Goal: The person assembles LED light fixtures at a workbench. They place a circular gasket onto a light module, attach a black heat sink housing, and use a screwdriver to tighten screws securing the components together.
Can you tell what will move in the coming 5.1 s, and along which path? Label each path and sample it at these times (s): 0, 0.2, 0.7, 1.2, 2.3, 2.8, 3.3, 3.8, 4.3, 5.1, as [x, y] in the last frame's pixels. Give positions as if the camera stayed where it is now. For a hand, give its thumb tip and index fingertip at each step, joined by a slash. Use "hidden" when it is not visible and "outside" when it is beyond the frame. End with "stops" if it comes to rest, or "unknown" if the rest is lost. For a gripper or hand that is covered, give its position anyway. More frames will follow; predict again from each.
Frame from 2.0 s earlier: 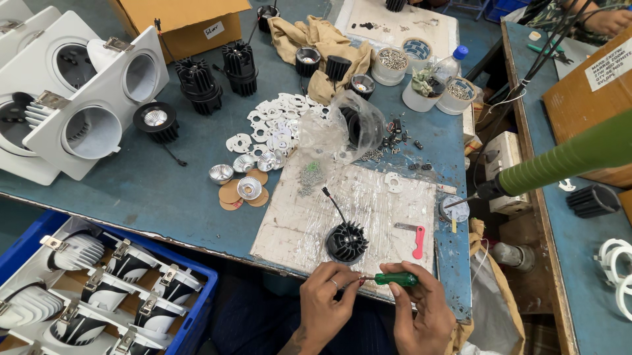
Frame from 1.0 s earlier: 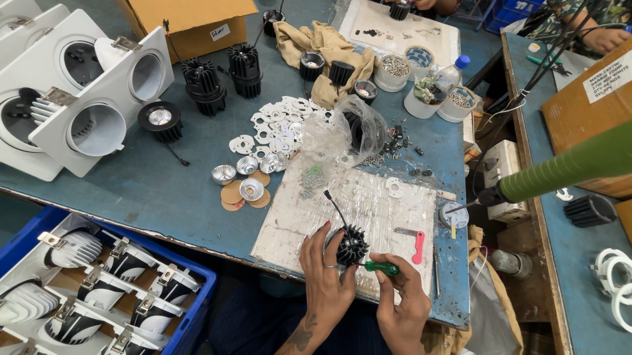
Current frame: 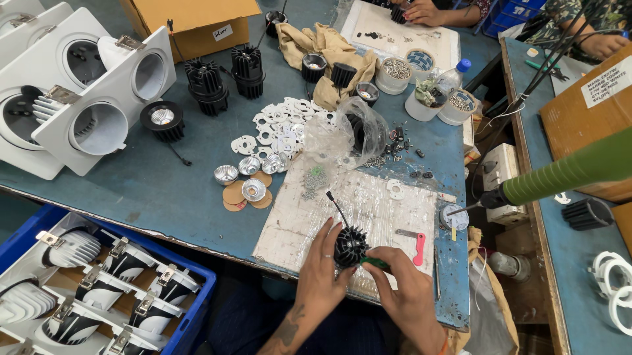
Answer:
green-handled screwdriver: [374, 262] [364, 260] [362, 257] [360, 254] hidden hidden hidden hidden hidden hidden
left hand: [352, 269]/[337, 224] [354, 270]/[351, 223] [354, 270]/[355, 225] stops
right hand: [367, 265]/[374, 251] [366, 271]/[372, 261] [378, 270]/[374, 258] [381, 259]/[379, 249] [382, 266]/[371, 255] [374, 273]/[384, 269] [374, 275]/[386, 272] [364, 269]/[367, 262] [377, 273]/[382, 270] [367, 271]/[371, 262]

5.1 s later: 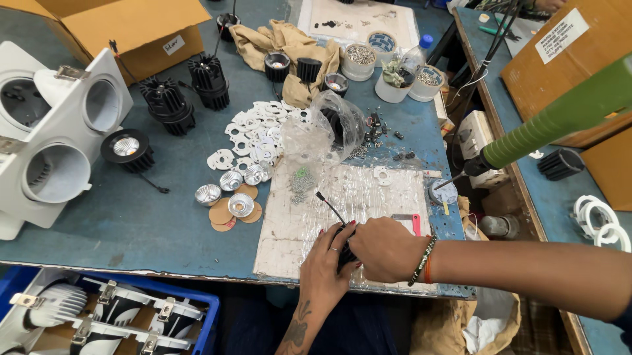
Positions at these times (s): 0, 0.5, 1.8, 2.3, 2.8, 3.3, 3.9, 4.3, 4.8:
right hand: [373, 265]/[376, 254] [384, 268]/[387, 266] [378, 261]/[384, 255] [370, 264]/[373, 258] [381, 256]/[393, 248] [370, 264]/[369, 259] [370, 270]/[378, 272] [391, 259]/[386, 246] [372, 257]/[378, 245]

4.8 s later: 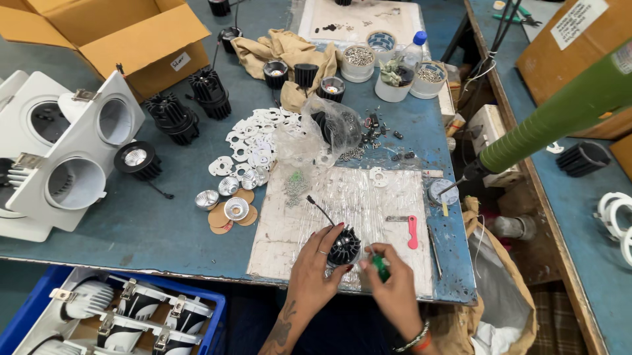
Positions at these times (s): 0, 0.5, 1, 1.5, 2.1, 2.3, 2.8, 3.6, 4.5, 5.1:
black finned heat sink light module with wire: [343, 247] [349, 249] [352, 247] [353, 241] stops
green-handled screwdriver: [379, 265] [387, 253] [382, 259] [381, 247] [392, 277] [391, 282] [421, 260] [413, 262] stops
left hand: [347, 267]/[338, 225] [356, 301]/[338, 257] [336, 229]/[331, 193] [333, 238]/[331, 204] [351, 264]/[349, 217] [349, 259]/[350, 220] [297, 221]/[298, 203] [283, 205]/[284, 199] [291, 216]/[294, 209] [295, 213]/[296, 207]
right hand: [363, 261]/[369, 249] [374, 248]/[378, 233] [343, 266]/[385, 230] [367, 251]/[378, 210] [374, 275]/[376, 261] [372, 284]/[374, 266] [422, 266]/[411, 245] [407, 263]/[405, 245] stops

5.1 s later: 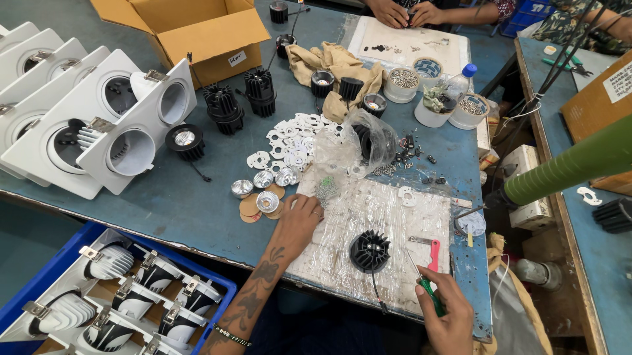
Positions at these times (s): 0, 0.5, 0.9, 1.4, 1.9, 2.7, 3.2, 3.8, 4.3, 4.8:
green-handled screwdriver: [427, 288] [410, 289] [377, 295] [375, 296] [379, 295] [375, 274] [376, 272] [379, 272] [378, 270] hidden
left hand: [318, 218]/[319, 213] [337, 259]/[330, 250] [341, 270]/[331, 253] [342, 274]/[332, 260] [347, 277]/[340, 263] [367, 273]/[356, 242] [369, 270]/[358, 237] [369, 269]/[356, 233] [369, 268]/[357, 233] [369, 273]/[361, 229]
right hand: [418, 288]/[422, 268] [405, 292]/[399, 268] [382, 304]/[373, 286] [382, 306]/[368, 285] [384, 304]/[372, 284] [396, 295]/[388, 286] [394, 306]/[383, 284] [400, 307]/[382, 279] [403, 297]/[382, 274] [397, 280]/[388, 272]

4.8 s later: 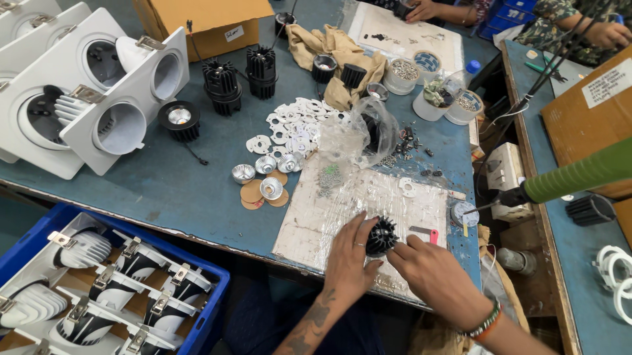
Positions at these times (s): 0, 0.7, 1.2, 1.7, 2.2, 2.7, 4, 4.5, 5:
left hand: [379, 263]/[375, 219] [377, 262]/[393, 226] [376, 263]/[390, 230] [378, 263]/[389, 230] [378, 261]/[383, 230] [376, 260]/[384, 231] [377, 260]/[388, 229] stops
right hand: [409, 269]/[400, 261] [401, 258]/[408, 253] [398, 257]/[406, 256] [406, 261]/[411, 253] [394, 259]/[389, 250] [388, 261]/[388, 256] [411, 267]/[419, 257] [397, 269]/[395, 267] [407, 271]/[416, 263]

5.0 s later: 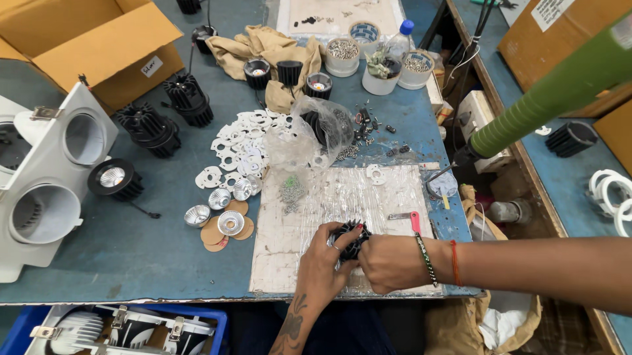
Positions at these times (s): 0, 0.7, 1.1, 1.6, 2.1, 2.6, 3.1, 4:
green-handled screwdriver: hidden [433, 234] [406, 249] [407, 253] [407, 256] [401, 251] [373, 259] [362, 237]
left hand: [355, 264]/[359, 228] [371, 274]/[354, 221] [349, 265]/[345, 212] [370, 256]/[338, 211] [359, 240]/[355, 219] [353, 226]/[362, 210] [348, 214]/[360, 214] [345, 213]/[358, 210]
right hand: [388, 268]/[395, 258] [431, 245]/[433, 230] [399, 249]/[395, 239] [398, 253]/[398, 240] [399, 256]/[398, 242] [407, 263]/[393, 252] [402, 267]/[386, 256] [379, 262]/[379, 256]

